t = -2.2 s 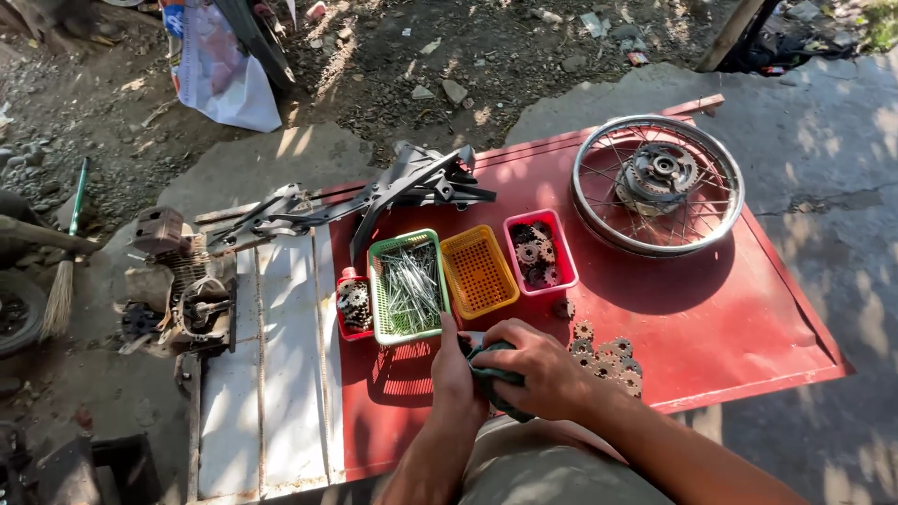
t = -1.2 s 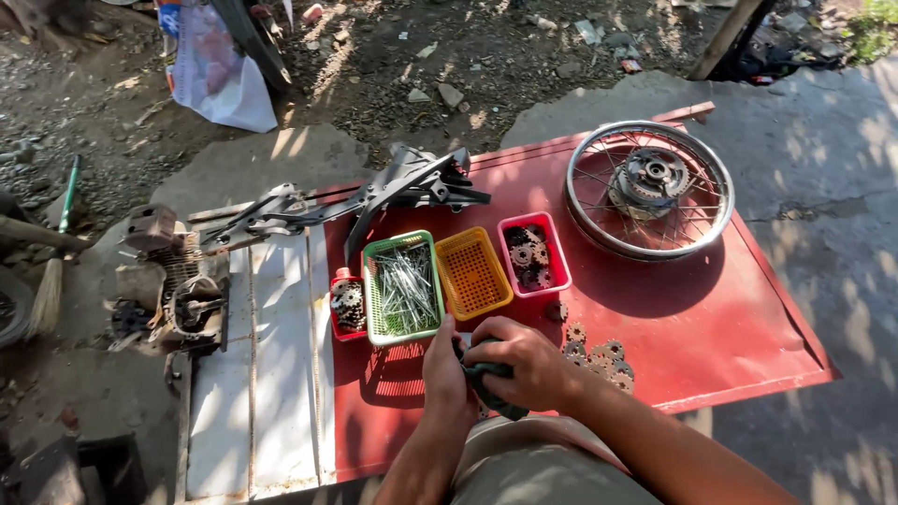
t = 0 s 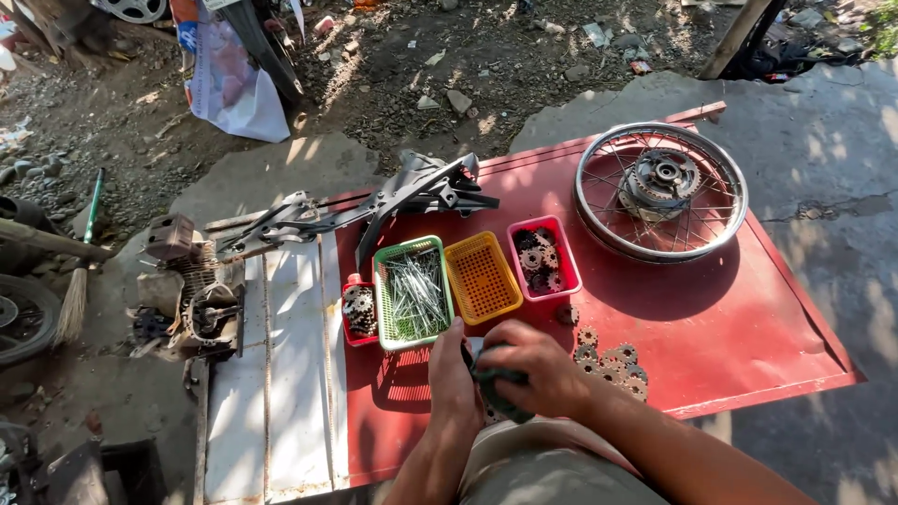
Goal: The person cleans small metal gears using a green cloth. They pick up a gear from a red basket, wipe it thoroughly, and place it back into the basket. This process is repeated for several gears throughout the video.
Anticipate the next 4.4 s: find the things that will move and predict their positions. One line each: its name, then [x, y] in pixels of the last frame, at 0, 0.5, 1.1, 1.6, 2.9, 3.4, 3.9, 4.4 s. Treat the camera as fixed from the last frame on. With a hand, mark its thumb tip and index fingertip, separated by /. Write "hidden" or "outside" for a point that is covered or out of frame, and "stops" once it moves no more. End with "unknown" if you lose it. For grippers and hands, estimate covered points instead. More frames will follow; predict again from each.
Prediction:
green cloth: [498, 384] [510, 354] [508, 370] [491, 383] [501, 347] [485, 368] [492, 352] [492, 350]
left hand: [451, 326]/[463, 340] [446, 328]/[456, 344] [459, 326]/[473, 316] [445, 327]/[491, 313] [449, 332]/[471, 310] [446, 334]/[476, 322] [460, 337]/[490, 330] [456, 335]/[487, 330]
right hand: [501, 388]/[479, 367] [511, 352]/[496, 332] [513, 371]/[491, 348] [487, 387]/[472, 360] [500, 342]/[485, 314] [489, 370]/[472, 334] [499, 372]/[477, 339] [499, 368]/[480, 340]

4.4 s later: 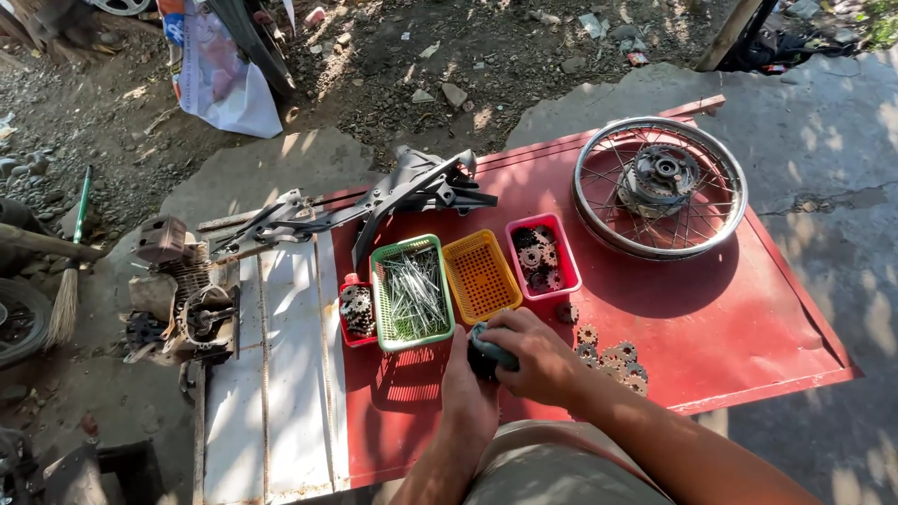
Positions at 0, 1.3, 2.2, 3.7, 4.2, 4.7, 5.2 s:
green cloth: [492, 349] [491, 374] [492, 347] [485, 360] [474, 372] [482, 355] [484, 369]
small dark metal gear: [480, 363] [481, 386] [478, 367] stops
left hand: [456, 335]/[487, 329] [457, 333]/[485, 332] [453, 338]/[478, 333] [449, 335]/[471, 332] stops
right hand: [500, 368]/[480, 340] [494, 399]/[470, 362] [492, 366]/[477, 337] [485, 376]/[466, 345] [481, 394]/[456, 366] [485, 374]/[465, 346] [486, 385]/[467, 359]

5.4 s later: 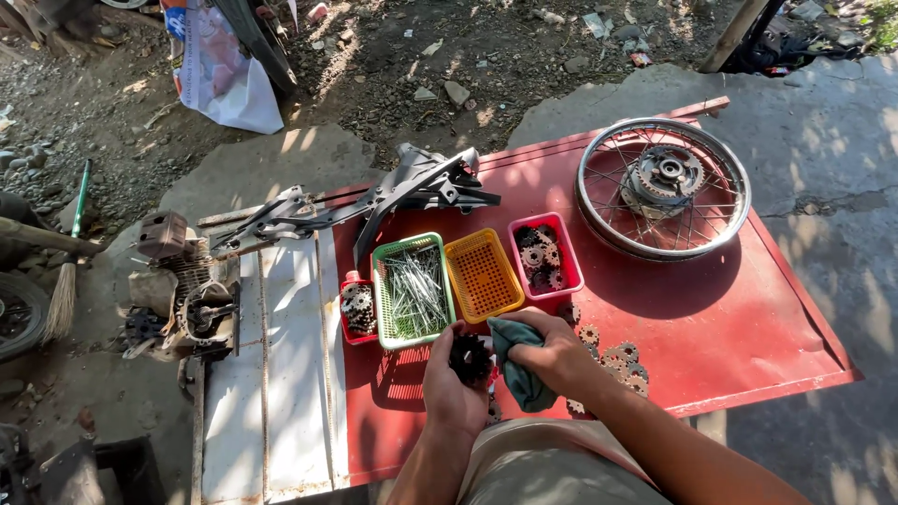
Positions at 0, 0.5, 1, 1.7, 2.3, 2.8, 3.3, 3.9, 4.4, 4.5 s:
green cloth: [521, 362] [494, 354] [488, 370] [485, 380] [490, 372] [495, 371] [498, 350] [502, 374] [493, 365] [489, 360]
small dark metal gear: [471, 359] hidden hidden [462, 373] [446, 359] [464, 359] stops
left hand: [447, 332]/[461, 324] [454, 321]/[489, 309] [455, 323]/[482, 306] [426, 340]/[456, 346] [447, 334]/[454, 347] [433, 324]/[456, 348] [465, 332]/[471, 345] [435, 332]/[463, 351] [446, 330]/[453, 345] [449, 333]/[458, 345]
right hand: [515, 353]/[496, 326] [498, 362]/[484, 326] [491, 393]/[469, 361] [490, 398]/[465, 363] [500, 394]/[474, 376] [496, 392]/[474, 365] [505, 367]/[487, 345] [505, 390]/[485, 374] [489, 384]/[471, 363] [497, 371]/[471, 349]

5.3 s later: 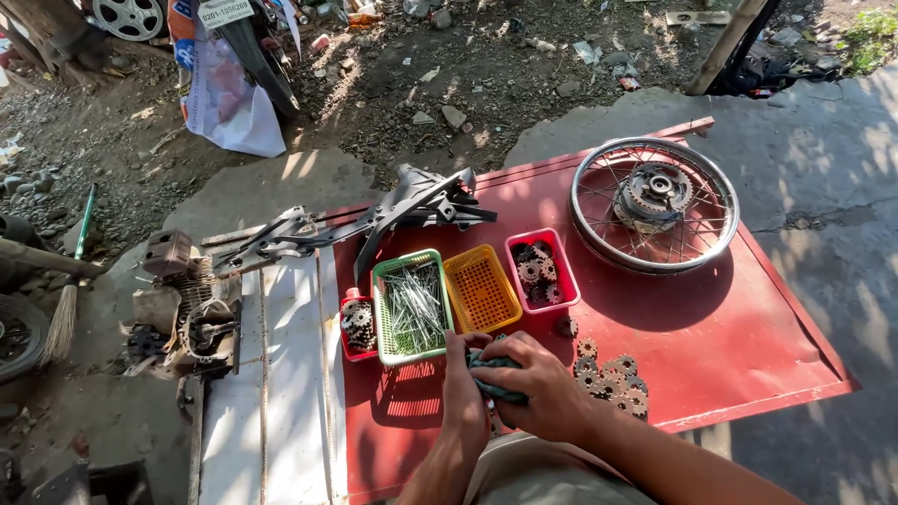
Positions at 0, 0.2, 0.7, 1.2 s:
right hand: [499, 406]/[470, 375] [503, 410]/[475, 382] [502, 406]/[477, 373] [476, 373]/[460, 344]

